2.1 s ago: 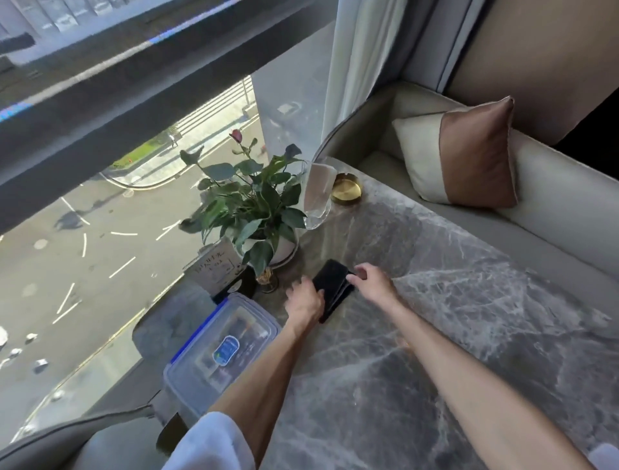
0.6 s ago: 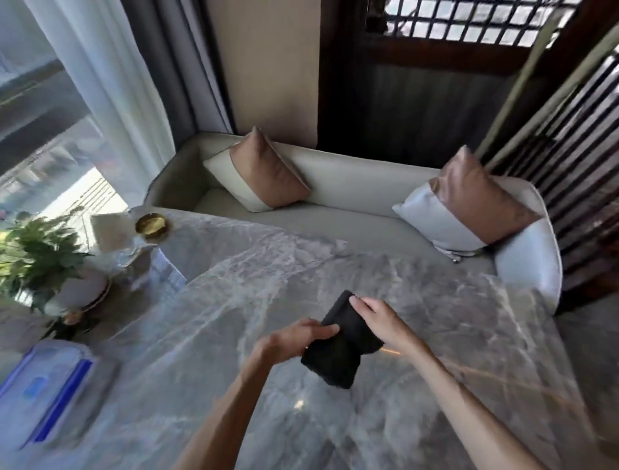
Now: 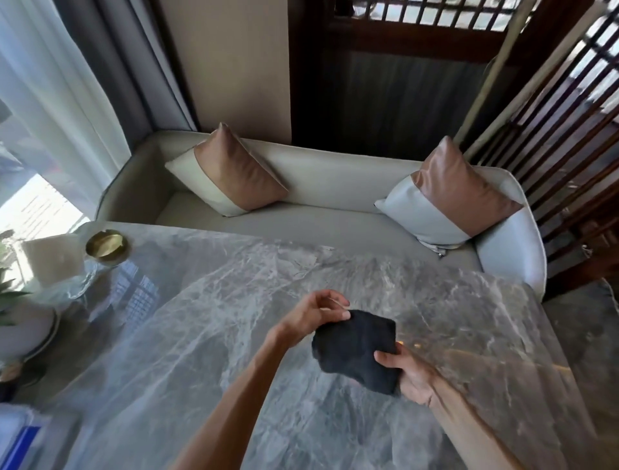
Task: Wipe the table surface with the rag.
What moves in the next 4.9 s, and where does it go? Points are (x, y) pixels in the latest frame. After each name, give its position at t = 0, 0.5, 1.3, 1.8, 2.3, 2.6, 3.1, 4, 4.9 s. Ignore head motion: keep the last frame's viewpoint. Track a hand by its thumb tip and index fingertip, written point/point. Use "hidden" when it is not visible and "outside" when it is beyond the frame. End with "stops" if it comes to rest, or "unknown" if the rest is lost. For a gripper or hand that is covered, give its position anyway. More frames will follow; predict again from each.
dark gray rag: (355, 350) (409, 325) (378, 317) (355, 341) (338, 351) (340, 352) (329, 365) (371, 318) (401, 300)
left hand: (350, 314)/(349, 306) (275, 332)/(260, 319) (258, 364)/(246, 344) stops
right hand: (368, 357)/(353, 345) (408, 325)/(405, 310) (362, 334)/(362, 314) (331, 356)/(338, 335) (310, 359)/(327, 341) (315, 354)/(337, 333) (315, 368)/(326, 350) (364, 327)/(366, 313) (397, 304)/(396, 294)

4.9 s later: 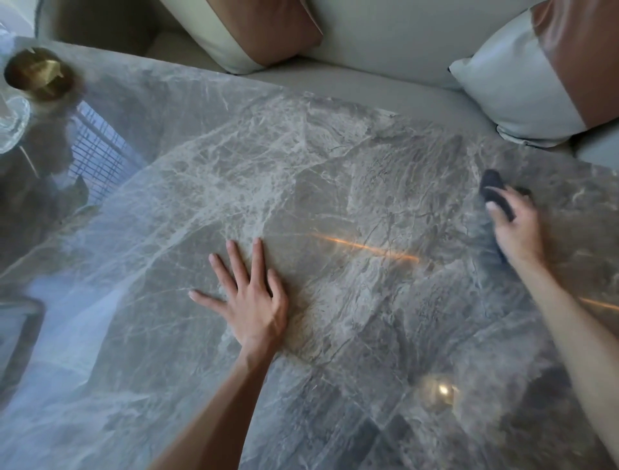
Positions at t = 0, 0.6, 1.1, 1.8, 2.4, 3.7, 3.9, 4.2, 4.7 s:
dark gray rag: (500, 202) (332, 448) (444, 214) (359, 422) (301, 320) (211, 253) (140, 252) (9, 232) (7, 222)
left hand: (268, 271)/(255, 241) (270, 273)/(257, 243) (270, 275)/(256, 244) (254, 266)/(248, 242) (271, 309)/(272, 278) (218, 315)/(200, 207) (94, 266)/(57, 230) outside/(2, 261) outside
right hand: (493, 206)/(492, 192) (333, 462)/(315, 449) (416, 226)/(415, 210) (354, 398)/(331, 396) (309, 274)/(283, 278) (228, 228)/(215, 240) (158, 231)/(153, 228) (17, 214)/(20, 214) (30, 209)/(46, 199)

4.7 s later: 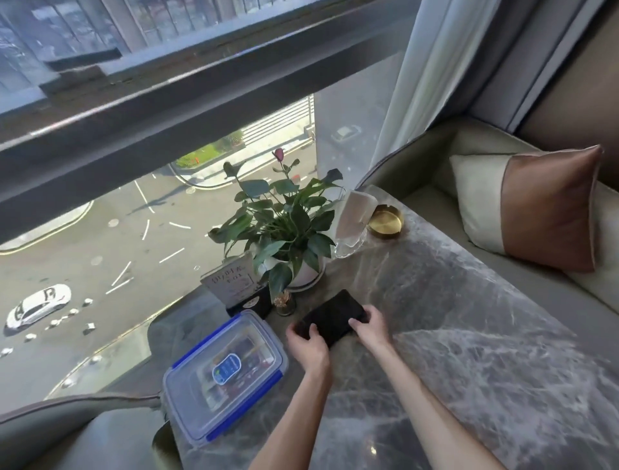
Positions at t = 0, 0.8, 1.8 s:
left hand: (312, 325)/(300, 322) (307, 328)/(292, 325) (334, 354)/(322, 322)
right hand: (349, 319)/(355, 313) (349, 310)/(352, 302) (341, 336)/(340, 306)

